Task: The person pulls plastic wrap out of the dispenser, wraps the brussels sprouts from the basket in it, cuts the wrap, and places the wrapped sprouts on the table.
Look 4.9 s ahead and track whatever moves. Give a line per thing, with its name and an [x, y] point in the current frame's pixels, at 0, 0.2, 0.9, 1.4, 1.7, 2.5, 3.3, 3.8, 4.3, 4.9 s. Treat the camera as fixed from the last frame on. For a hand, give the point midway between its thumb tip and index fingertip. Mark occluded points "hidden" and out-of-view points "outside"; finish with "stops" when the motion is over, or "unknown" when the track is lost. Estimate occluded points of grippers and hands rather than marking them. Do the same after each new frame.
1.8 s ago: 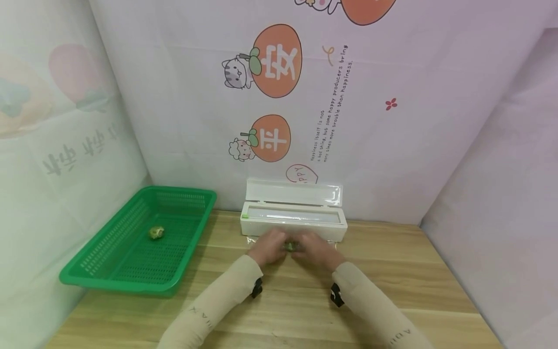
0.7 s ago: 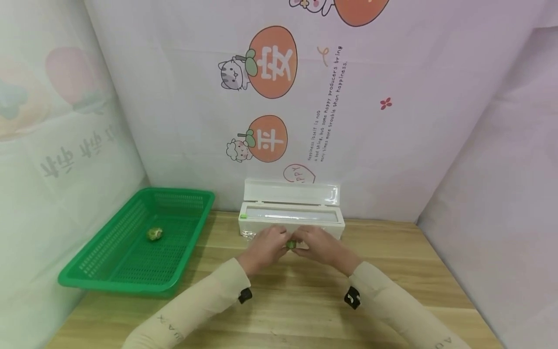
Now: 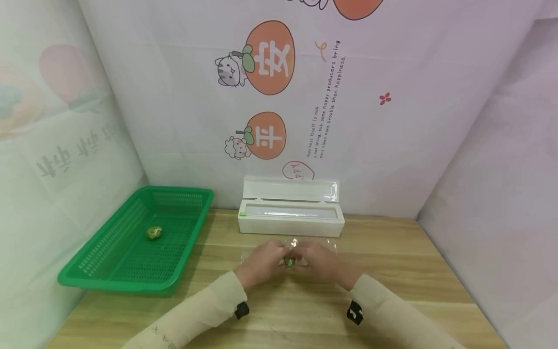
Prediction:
brussels sprout in plastic wrap: [290, 261] [289, 270] [291, 264] [290, 257] [290, 253] [294, 246] [290, 256] [291, 258] [291, 254] [289, 246]
left hand: [296, 262] [295, 271] [293, 261] [294, 260] [297, 256] [298, 249] [295, 262] [296, 261] [298, 257] [295, 250]
right hand: [294, 263] [295, 272] [295, 268] [296, 260] [297, 256] [298, 249] [297, 262] [305, 259] [328, 247] [329, 248]

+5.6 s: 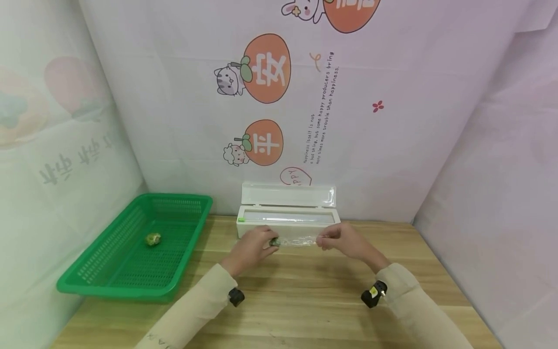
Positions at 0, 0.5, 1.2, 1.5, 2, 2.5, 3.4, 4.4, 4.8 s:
brussels sprout in plastic wrap: [275, 241] [274, 241] [297, 247] [301, 249] [288, 248] [290, 252] stops
left hand: [284, 245] [285, 243] [305, 249] [310, 252] [298, 250] [299, 254] [294, 263] [294, 257] [298, 259]
right hand: [322, 243] [321, 244] [297, 254] [293, 255] [299, 241] [294, 252] stops

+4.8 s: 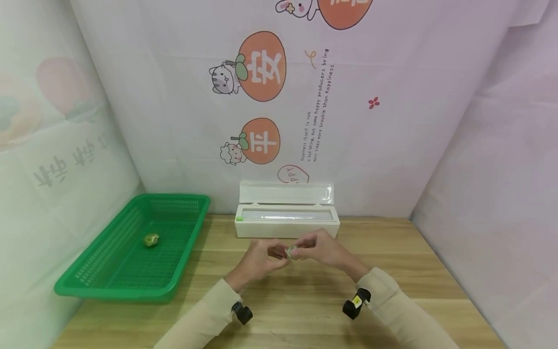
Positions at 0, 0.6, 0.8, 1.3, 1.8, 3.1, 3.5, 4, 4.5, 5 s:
brussels sprout in plastic wrap: [290, 252] [284, 247] [283, 248] [277, 249] [273, 251] [275, 254] [282, 256] [286, 252] [290, 250] [293, 251]
left hand: [296, 256] [290, 252] [289, 252] [284, 253] [279, 254] [288, 255] [290, 258] [292, 254] [290, 249] [301, 254]
right hand: [296, 252] [305, 244] [305, 243] [304, 245] [303, 242] [283, 255] [288, 253] [293, 251] [296, 252] [298, 254]

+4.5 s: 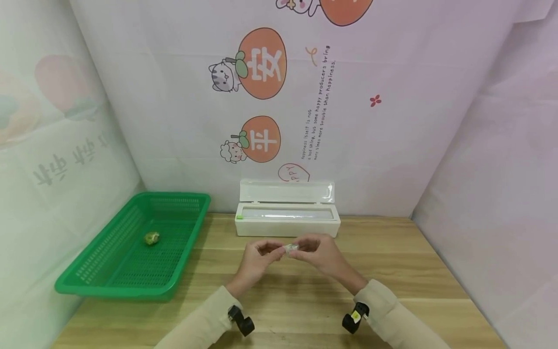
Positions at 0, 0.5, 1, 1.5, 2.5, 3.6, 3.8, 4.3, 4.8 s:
brussels sprout in plastic wrap: [290, 249] [293, 250] [307, 250] [337, 251] [360, 263] stops
left hand: [290, 248] [301, 253] [313, 251] [343, 253] [366, 265] [358, 265] [345, 260] [306, 241] [276, 225]
right hand: [296, 251] [298, 253] [311, 253] [341, 252] [364, 264] [363, 264] [363, 262] [353, 244] [337, 230]

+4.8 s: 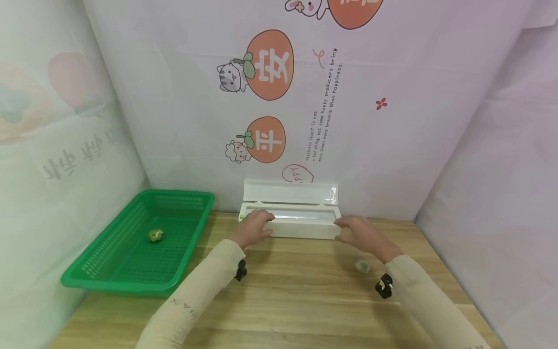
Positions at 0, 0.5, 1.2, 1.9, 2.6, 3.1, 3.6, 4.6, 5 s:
left hand: [279, 225] [262, 220] [258, 223] [258, 222] [256, 216] [258, 214] [259, 212] [257, 212] [253, 215]
right hand: [340, 232] [335, 223] [332, 224] [333, 224] [332, 219] [334, 214] [335, 211] [344, 210] [348, 213]

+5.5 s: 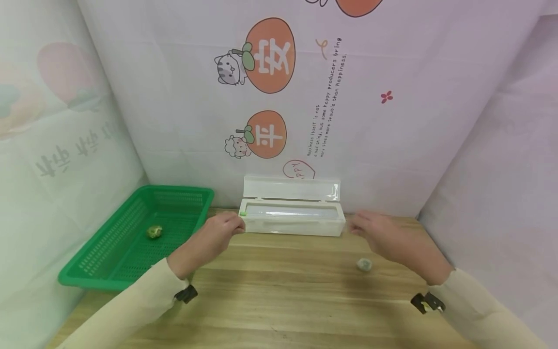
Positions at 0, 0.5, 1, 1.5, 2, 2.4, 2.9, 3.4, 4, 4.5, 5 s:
clear plastic wrap sheet: [294, 222] [292, 242] [292, 252] [290, 252] stops
left hand: [249, 232] [250, 269] [253, 282] [254, 280] [254, 279] [249, 274] [229, 242] [194, 213] [165, 218] [162, 224] [161, 231]
right hand: [357, 233] [352, 271] [345, 287] [338, 285] [339, 284] [340, 281] stops

